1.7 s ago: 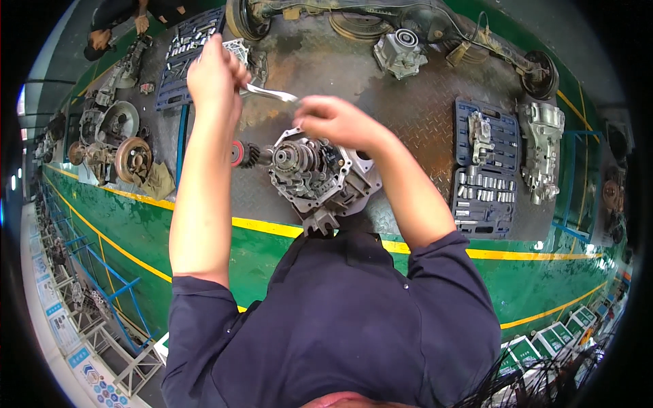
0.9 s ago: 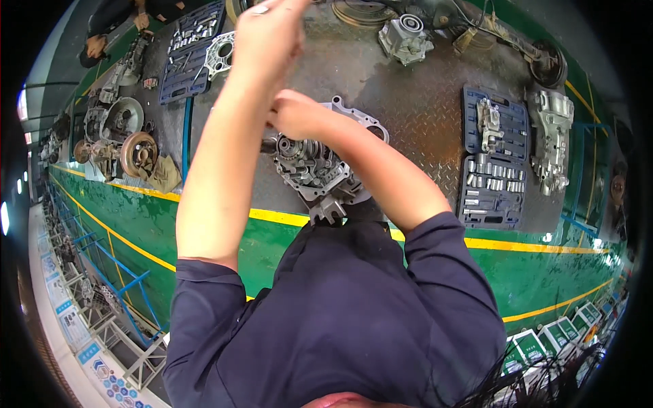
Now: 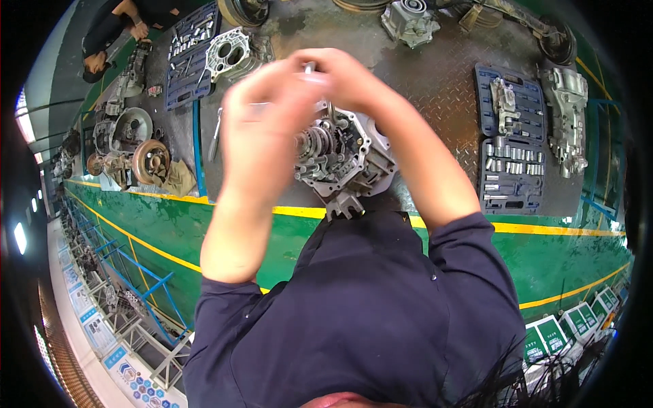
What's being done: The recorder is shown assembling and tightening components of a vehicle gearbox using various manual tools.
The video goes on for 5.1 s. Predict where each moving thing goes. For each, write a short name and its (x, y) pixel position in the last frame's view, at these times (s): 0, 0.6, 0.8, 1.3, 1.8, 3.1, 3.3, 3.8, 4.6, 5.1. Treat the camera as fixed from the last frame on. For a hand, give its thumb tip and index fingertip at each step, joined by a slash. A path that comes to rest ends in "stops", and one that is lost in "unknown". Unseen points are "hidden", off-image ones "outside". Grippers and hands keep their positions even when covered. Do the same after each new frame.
steel speed handle crank wrench: (310, 69) (263, 107) (301, 71) (254, 71) (292, 119) (286, 293) (286, 301) (315, 289) (310, 289) hidden
left hand: (313, 68)/(295, 102) (268, 18)/(255, 37) (262, 39)/(236, 74) (312, 43)/(290, 78) (281, 43)/(258, 75) (247, 267)/(248, 278) (293, 275)/(292, 283) (311, 280)/(310, 285) (307, 274)/(305, 281) (296, 275)/(294, 282)
right hand: (293, 84)/(291, 75) (269, 142)/(264, 132) (304, 75)/(299, 63) (249, 125)/(240, 118) (293, 128)/(285, 109) (356, 120)/(347, 115) (364, 116)/(349, 109) (376, 114)/(359, 107) (358, 111)/(347, 105) (456, 167)/(461, 164)

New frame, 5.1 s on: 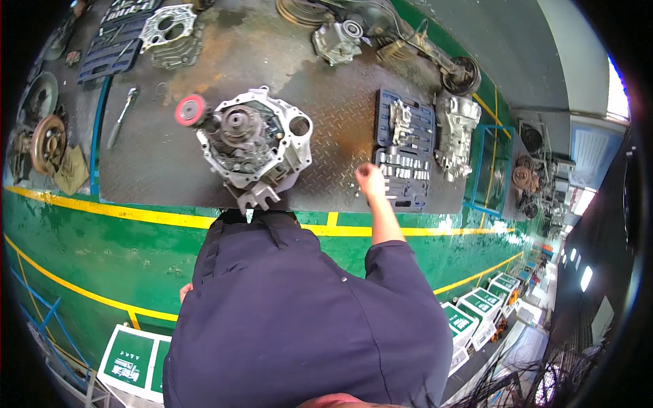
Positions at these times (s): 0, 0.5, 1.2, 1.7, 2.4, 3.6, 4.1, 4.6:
steel speed handle crank wrench: hidden hidden hidden hidden (101, 245) (400, 90) (279, 63) (286, 57)
small metal bolt: (360, 171) (340, 175) (159, 227) (154, 148) (156, 159) stops
left hand: (194, 284)/(194, 292) (185, 280)/(181, 286) (191, 282)/(191, 289) (165, 324)/(165, 331) (101, 245)/(93, 261) (228, 250)/(226, 235) (214, 242)/(212, 227) (268, 99)/(236, 33)
right hand: (355, 171)/(360, 169) (343, 176)/(341, 174) (166, 226)/(165, 220) (157, 147)/(158, 141) (144, 252)/(141, 238) (389, 64)/(363, 102) (250, 73)/(283, 109) (286, 83)/(288, 75)

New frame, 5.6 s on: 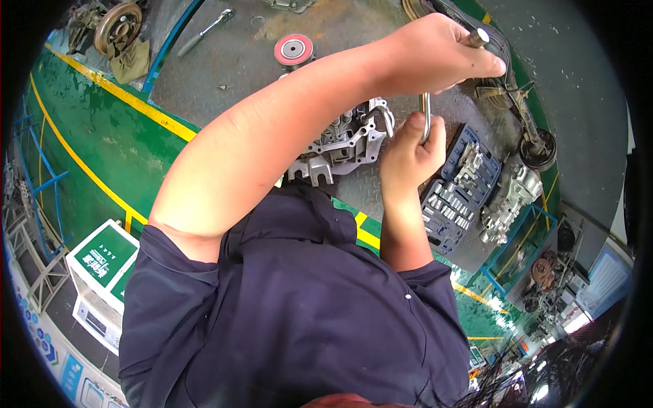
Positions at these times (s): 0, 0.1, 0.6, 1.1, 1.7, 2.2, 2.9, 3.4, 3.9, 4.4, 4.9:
steel speed handle crank wrench: (425, 110) (425, 112) (426, 98) (443, 77) (435, 108) (444, 84) (449, 92) (465, 86) (464, 75) (474, 61) (421, 49)
open gearbox housing with gear shafts: (337, 141) (337, 141) (337, 141) (313, 131) (340, 119) (349, 112) stops
left hand: (500, 62)/(468, 77) (491, 71)/(454, 78) (510, 24)/(476, 37) (509, 21)/(503, 58) (504, 74)/(465, 87) (500, 64)/(462, 50) (499, 51)/(465, 46) (510, 22)/(471, 18) (490, 6)/(452, 10) (530, 79)/(502, 93) outside/(463, 2)
right hand: (407, 113)/(407, 128) (415, 109)/(421, 120) (409, 114)/(430, 97) (425, 81)/(437, 91) (442, 93)/(435, 105) (439, 75)/(438, 89) (466, 116)/(451, 103) (436, 209)/(453, 198) (470, 179)/(498, 179) (415, 34)/(403, 25) (387, 80)/(373, 72)

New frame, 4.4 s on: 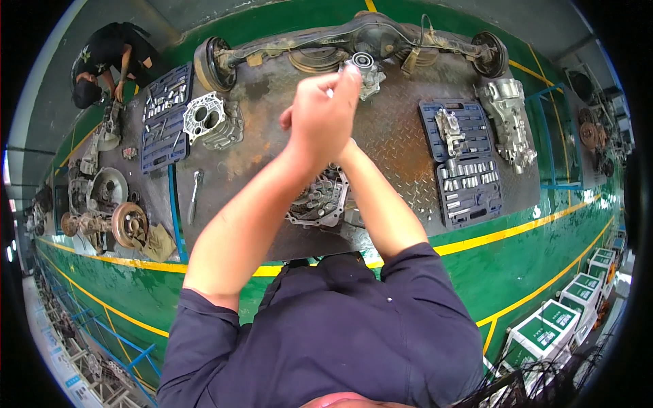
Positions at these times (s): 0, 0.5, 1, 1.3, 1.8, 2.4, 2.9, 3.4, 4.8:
steel speed handle crank wrench: (331, 94) (287, 138) (309, 158) (334, 124) (341, 132) (336, 158) (313, 172) (300, 149) (343, 147)
left hand: (353, 69)/(346, 109) (266, 55)/(267, 88) (314, 72)/(308, 113) (360, 119)/(353, 159) (335, 119)/(345, 160) (372, 123)/(369, 148) (320, 83)/(316, 119) (284, 67)/(281, 97) (379, 138)/(369, 148)
right hand: (294, 113)/(286, 110) (291, 173)/(289, 169) (292, 187)/(285, 183) (309, 125)/(309, 116) (321, 111)/(327, 105) (288, 154)/(280, 151) (291, 204)/(286, 193) (303, 188)/(298, 182) (319, 163)/(303, 158)

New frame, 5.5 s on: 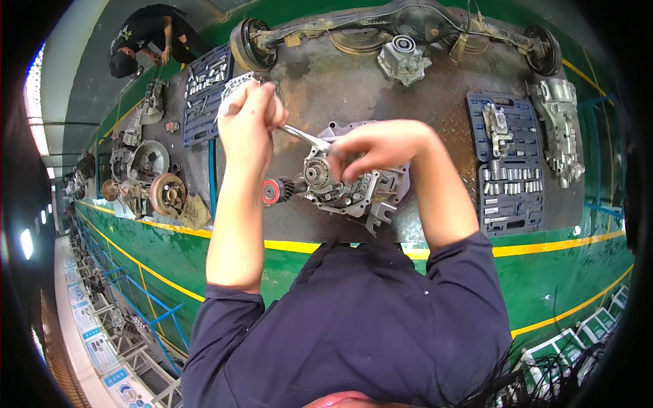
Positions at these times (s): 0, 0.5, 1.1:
steel speed handle crank wrench: (304, 137) (292, 146) (241, 175)
left hand: (270, 84)/(256, 113) (288, 92)/(273, 124) (99, 204)/(119, 235)
right hand: (349, 174)/(340, 180) (381, 135)/(375, 119) (366, 157)/(362, 147)

